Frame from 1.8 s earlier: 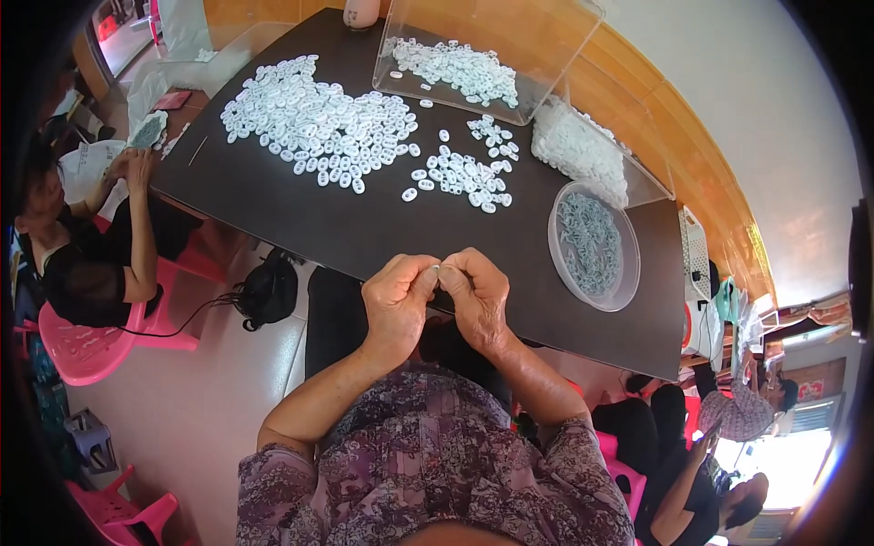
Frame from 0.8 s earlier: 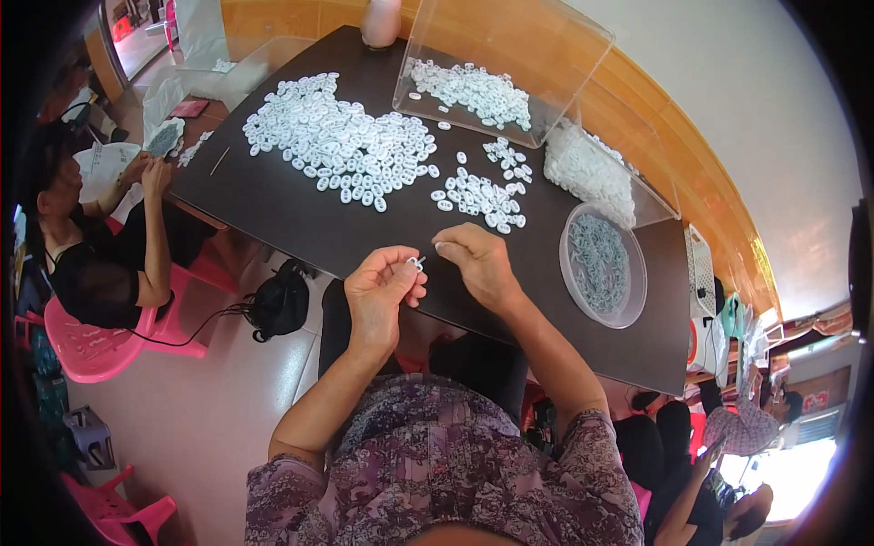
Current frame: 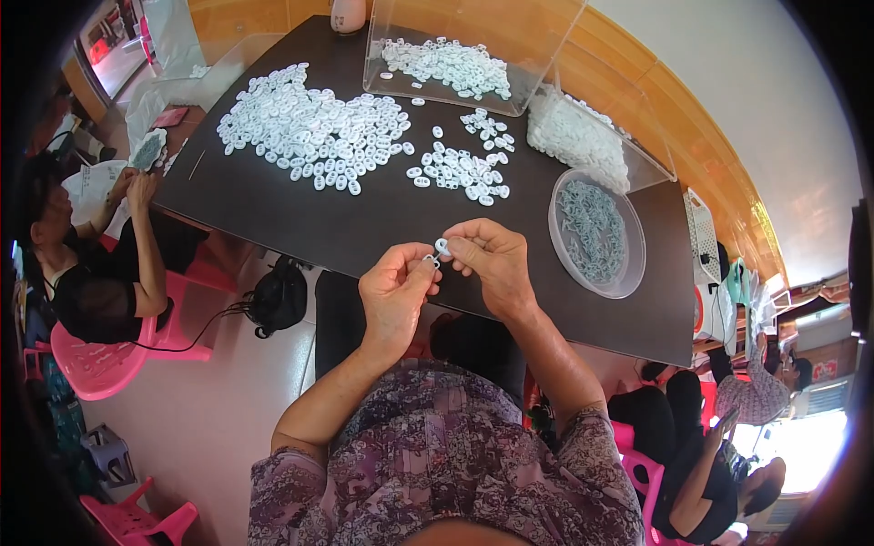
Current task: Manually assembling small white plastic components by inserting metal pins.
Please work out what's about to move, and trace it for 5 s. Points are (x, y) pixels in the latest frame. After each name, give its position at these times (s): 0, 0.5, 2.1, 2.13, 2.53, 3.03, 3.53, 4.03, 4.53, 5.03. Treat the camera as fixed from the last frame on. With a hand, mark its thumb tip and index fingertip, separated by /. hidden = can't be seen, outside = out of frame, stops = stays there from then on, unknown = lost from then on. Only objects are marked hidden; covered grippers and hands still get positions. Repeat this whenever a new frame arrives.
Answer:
white oval two-hole plastic shell: (442, 246) (435, 248) (443, 261) (443, 261) (441, 264) (445, 269) (456, 265) (463, 266) (459, 274) (460, 275)
small white plastic insert: (432, 261) (428, 262) (441, 270) (441, 270) (443, 275) (444, 281) (452, 278) (459, 277) hidden hidden
left hand: (430, 259)/(434, 251) (427, 261)/(431, 253) (430, 268)/(437, 247) (429, 268)/(437, 247) (433, 269)/(436, 249) (438, 275)/(441, 251) (444, 270)/(448, 250) (449, 273)/(452, 252) (450, 278)/(452, 263) (446, 280)/(451, 257)
right hand: (453, 240)/(446, 236) (446, 243)/(441, 237) (445, 278)/(449, 252) (445, 279)/(449, 252) (445, 275)/(449, 254) (457, 272)/(451, 260) (452, 288)/(461, 259) (457, 285)/(466, 256) (457, 287)/(463, 261) (455, 291)/(463, 264)

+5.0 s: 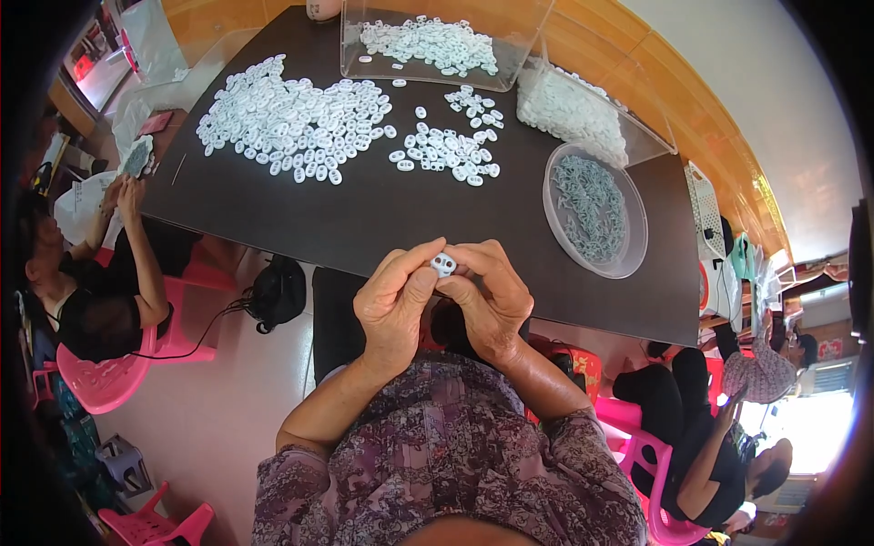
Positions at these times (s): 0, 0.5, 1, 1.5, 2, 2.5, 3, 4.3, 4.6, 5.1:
white oval two-hole plastic shell: (444, 263) (444, 269) (442, 270) (502, 219) hidden hidden hidden hidden hidden hidden
left hand: (431, 269)/(436, 244) (433, 276)/(437, 249) (437, 272)/(436, 254) (442, 242)/(446, 221) (430, 184)/(432, 179) (439, 186)/(442, 182) (439, 201)/(442, 197) (455, 248)/(457, 250) (465, 256)/(464, 262) (464, 262)/(464, 264)
right hand: (443, 279)/(449, 251) (436, 276)/(449, 255) (437, 271)/(446, 257) (511, 221)/(514, 215) (618, 70)/(619, 68) (593, 83)/(592, 79) (522, 161)/(522, 156) (570, 217)/(570, 211) (561, 204)/(564, 205) (571, 206)/(573, 205)

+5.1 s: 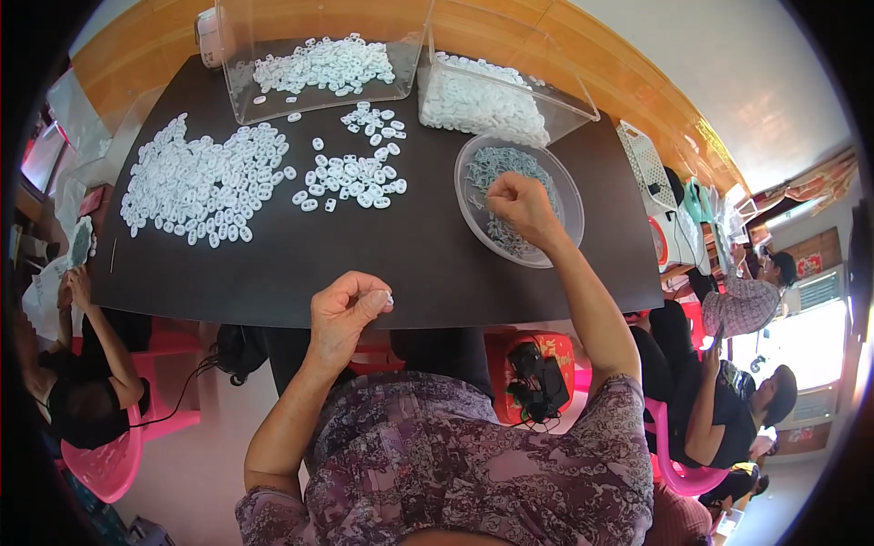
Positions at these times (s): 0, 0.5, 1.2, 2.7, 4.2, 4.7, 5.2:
white oval two-hole plastic shell: hidden hidden hidden hidden (393, 226) (387, 243) (352, 274)
small white plastic insert: (389, 298) (380, 283) (362, 292) (348, 285) (333, 275) (330, 277) (321, 275)
small metal spring pin: hidden hidden (371, 290) (353, 285) (342, 271) (339, 273) (330, 269)
left hand: (384, 292)/(386, 292) (373, 274)/(378, 276) (361, 294)/(365, 285) (348, 288)/(350, 281) (331, 281)/(333, 270) (328, 279)/(331, 271) (318, 277)/(322, 270)
right hand: (494, 201)/(495, 200) (412, 271)/(411, 263) (379, 289)/(378, 277) (359, 282)/(361, 281) (403, 220)/(399, 209) (393, 249)/(393, 238) (360, 273)/(353, 262)

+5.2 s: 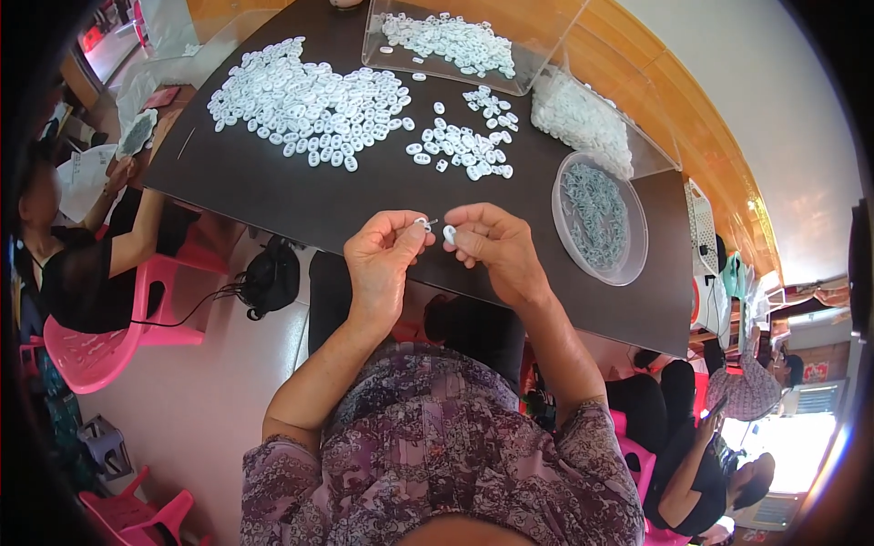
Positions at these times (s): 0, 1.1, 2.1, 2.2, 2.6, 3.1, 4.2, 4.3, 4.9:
white oval two-hole plastic shell: (449, 233) (447, 236) (441, 231) (440, 231) (435, 233) (431, 234) (429, 239) stops
left hand: (421, 225)/(424, 220) (416, 230)/(420, 228) (422, 244)/(423, 234) stops
right hand: (459, 235)/(452, 223) (452, 240)/(451, 230) (451, 234)/(450, 222) (451, 234)/(448, 223) (445, 237)/(443, 226) (441, 239)/(440, 230) (434, 252)/(433, 233) stops

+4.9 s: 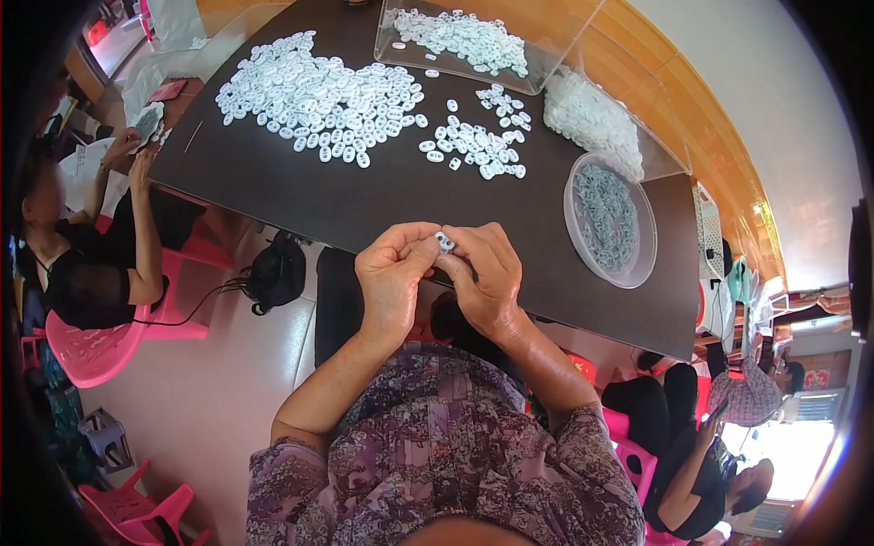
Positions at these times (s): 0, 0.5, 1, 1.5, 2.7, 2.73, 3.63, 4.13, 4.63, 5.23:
white oval two-hole plastic shell: (444, 242) (444, 239) (442, 243) (443, 250) (442, 260) (442, 261) (439, 272) (443, 256) hidden hidden
left hand: (433, 238)/(438, 230) (434, 241)/(440, 224) (431, 245)/(438, 229) (427, 251)/(438, 235) (427, 264)/(437, 247) (427, 265)/(438, 248) (427, 269)/(433, 258) (426, 253)/(438, 238) (447, 178)/(454, 169) (451, 185)/(454, 185)
right hand: (447, 253)/(450, 230) (448, 251)/(453, 228) (443, 259)/(450, 237) (442, 260)/(452, 239) (433, 270)/(450, 247) (432, 270)/(451, 248) (433, 273)/(446, 264) (450, 258)/(456, 248) (622, 133)/(624, 126) (638, 90)/(641, 88)

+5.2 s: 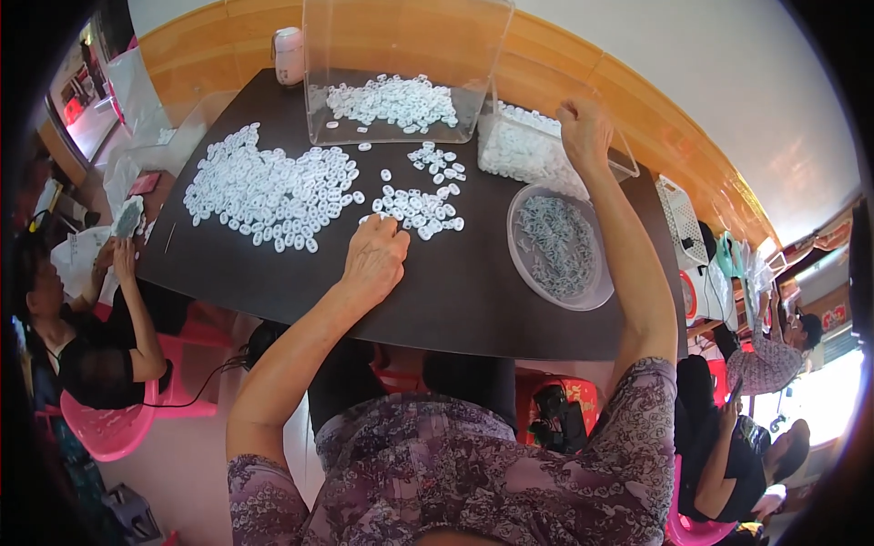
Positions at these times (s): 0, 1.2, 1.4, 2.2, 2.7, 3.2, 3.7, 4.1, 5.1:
small white plastic insert: hidden hidden hidden (397, 290) (411, 302) (412, 305) (411, 300) (398, 307) (395, 313)
left hand: (396, 252)/(398, 251) (383, 277)/(385, 273) (381, 277)/(380, 274) (394, 282)/(396, 283) (406, 300)/(408, 299) (408, 305)/(412, 302) (407, 300)/(413, 294) (397, 306)/(402, 297) (392, 312)/(398, 311)
right hand: (560, 109)/(564, 105) (532, 245)/(533, 248) (538, 243)/(537, 244) (540, 246)/(540, 244) (535, 247)/(541, 250) (537, 253)/(538, 254) (497, 272)/(493, 265) (421, 311)/(416, 299) (410, 316)/(409, 304)

